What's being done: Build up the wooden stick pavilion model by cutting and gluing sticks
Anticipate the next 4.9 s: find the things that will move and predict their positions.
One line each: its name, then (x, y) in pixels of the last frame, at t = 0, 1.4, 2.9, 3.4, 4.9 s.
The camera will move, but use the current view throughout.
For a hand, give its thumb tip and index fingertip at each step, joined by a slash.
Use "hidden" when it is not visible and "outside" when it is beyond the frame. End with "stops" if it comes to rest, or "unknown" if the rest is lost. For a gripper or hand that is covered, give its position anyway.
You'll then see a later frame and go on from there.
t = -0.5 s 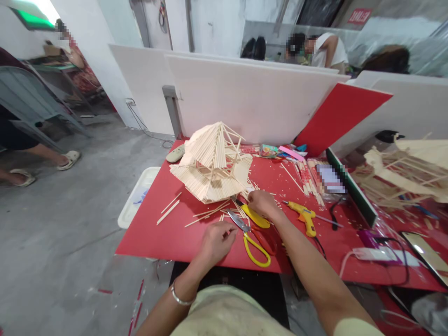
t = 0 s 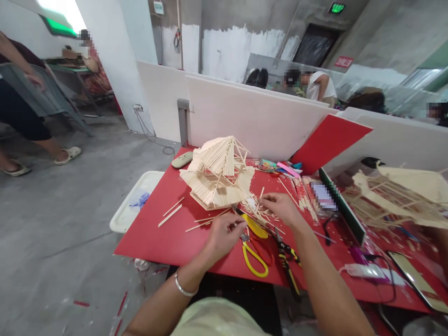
short wooden stick piece: (262, 193) (237, 142) hidden hidden hidden
left hand: (247, 221)/(248, 223) (226, 167)/(226, 177) (256, 226)/(247, 241) (254, 241)/(252, 251) unknown
right hand: (259, 199)/(259, 204) (240, 149)/(232, 140) (256, 202)/(256, 204) (245, 219)/(241, 219) (272, 217)/(267, 212)

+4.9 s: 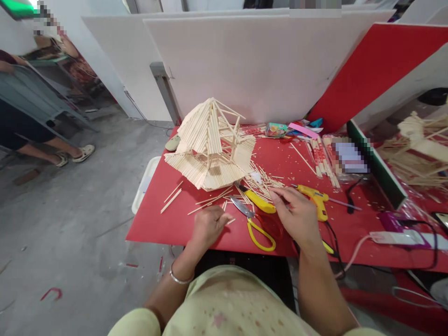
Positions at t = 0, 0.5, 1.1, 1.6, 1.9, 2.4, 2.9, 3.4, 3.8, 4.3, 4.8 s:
right hand: (274, 197)/(269, 191) (249, 207)/(242, 205) (248, 235)/(244, 231) (243, 236)/(239, 229) (243, 227)/(241, 223) (247, 224)/(244, 217) (247, 221)/(243, 215) (246, 223)/(241, 216) (244, 224)/(239, 217) (247, 223)/(244, 215) (250, 224)/(245, 215)

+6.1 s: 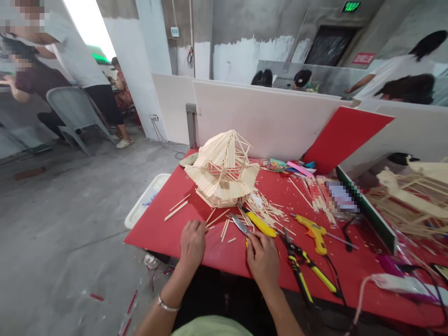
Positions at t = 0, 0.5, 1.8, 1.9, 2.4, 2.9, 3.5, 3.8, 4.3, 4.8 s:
scissors with yellow and red handles: (247, 233) (247, 233) (247, 233) (247, 233) (247, 233) (247, 233) (247, 233) (247, 233) (253, 241) (253, 240)
long thin wooden stick: (216, 219) (229, 197) (219, 160) (220, 160) (221, 159) (223, 159) (219, 175) (246, 215) (220, 218) (219, 215)
left hand: (206, 228)/(208, 232) (223, 218)/(226, 222) (215, 185)/(219, 174) (217, 185)/(220, 173) (219, 183)/(220, 169) (220, 183)/(220, 169) (215, 201)/(217, 197) (238, 232)/(241, 233) (210, 227)/(211, 227) (209, 223)/(208, 225)
right hand: (253, 243)/(249, 235) (216, 239)/(209, 238) (214, 185)/(210, 193) (214, 186)/(211, 194) (216, 187)/(214, 196) (216, 187)/(214, 195) (214, 217)/(207, 214) (231, 252)/(227, 257) (260, 252)/(257, 246) (263, 255)/(259, 239)

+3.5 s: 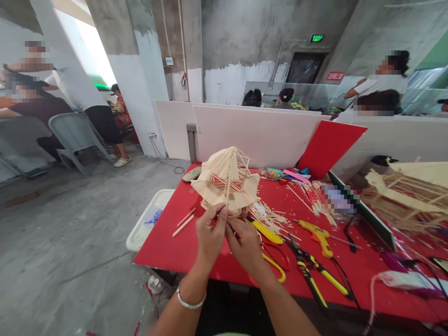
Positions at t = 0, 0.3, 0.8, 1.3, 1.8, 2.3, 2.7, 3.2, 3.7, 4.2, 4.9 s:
scissors with yellow and red handles: (268, 254) (268, 254) (264, 248) (264, 247) (265, 251) (262, 248) (262, 251) (260, 252) (264, 251) (265, 252) (258, 252)
long thin wooden stick: (228, 187) (253, 222) (227, 228) (226, 226) (228, 229) stops
left hand: (227, 210)/(228, 206) (249, 239)/(252, 240) (220, 238)/(220, 238) (218, 234)/(216, 236) (221, 237)/(220, 237) (221, 238)/(223, 238) stops
right hand: (227, 226)/(220, 223) (244, 260)/(240, 265) (270, 258)/(267, 253) (273, 262)/(267, 246) (269, 258)/(269, 242) (262, 254)/(263, 239) (262, 255)/(264, 239) (264, 258)/(265, 241) (267, 261)/(268, 242) (269, 261)/(270, 241) (265, 261)/(262, 242)

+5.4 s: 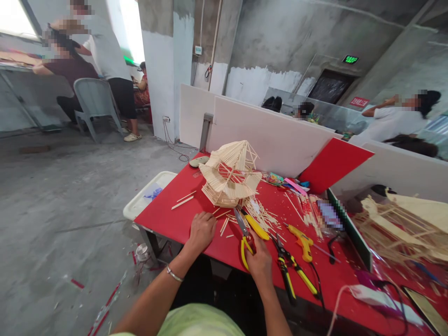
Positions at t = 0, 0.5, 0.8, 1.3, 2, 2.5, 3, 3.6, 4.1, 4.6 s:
left hand: (215, 221)/(216, 223) (216, 221)/(216, 223) (216, 221)/(216, 223) (212, 219)/(214, 220) (215, 206)/(213, 207) (214, 206)/(213, 209) (215, 205)/(213, 204) (213, 207)/(212, 207) (217, 208)/(217, 207) (249, 223)/(251, 224)
right hand: (250, 247)/(250, 231) (249, 247)/(250, 231) (249, 248)/(250, 231) (249, 247)/(250, 230) (249, 246)/(251, 230) (252, 246)/(251, 228) (251, 243)/(252, 235) (256, 250)/(256, 242) (279, 234)/(276, 231) (288, 223)/(285, 226)

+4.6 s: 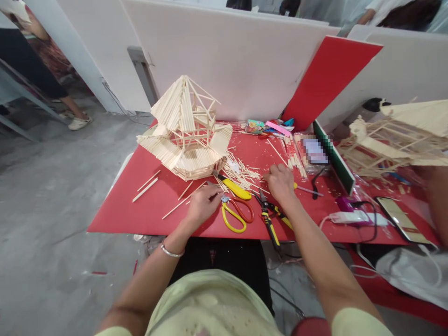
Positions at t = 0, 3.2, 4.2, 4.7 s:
yellow hot glue gun: (290, 185) (254, 107) (251, 117) (252, 121)
left hand: (222, 193)/(226, 193) (163, 103)/(166, 103) (176, 105)/(180, 103) (172, 105)/(176, 104)
right hand: (269, 177)/(267, 180) (255, 125)/(265, 112) (254, 129)/(258, 120) (258, 132)/(261, 124)

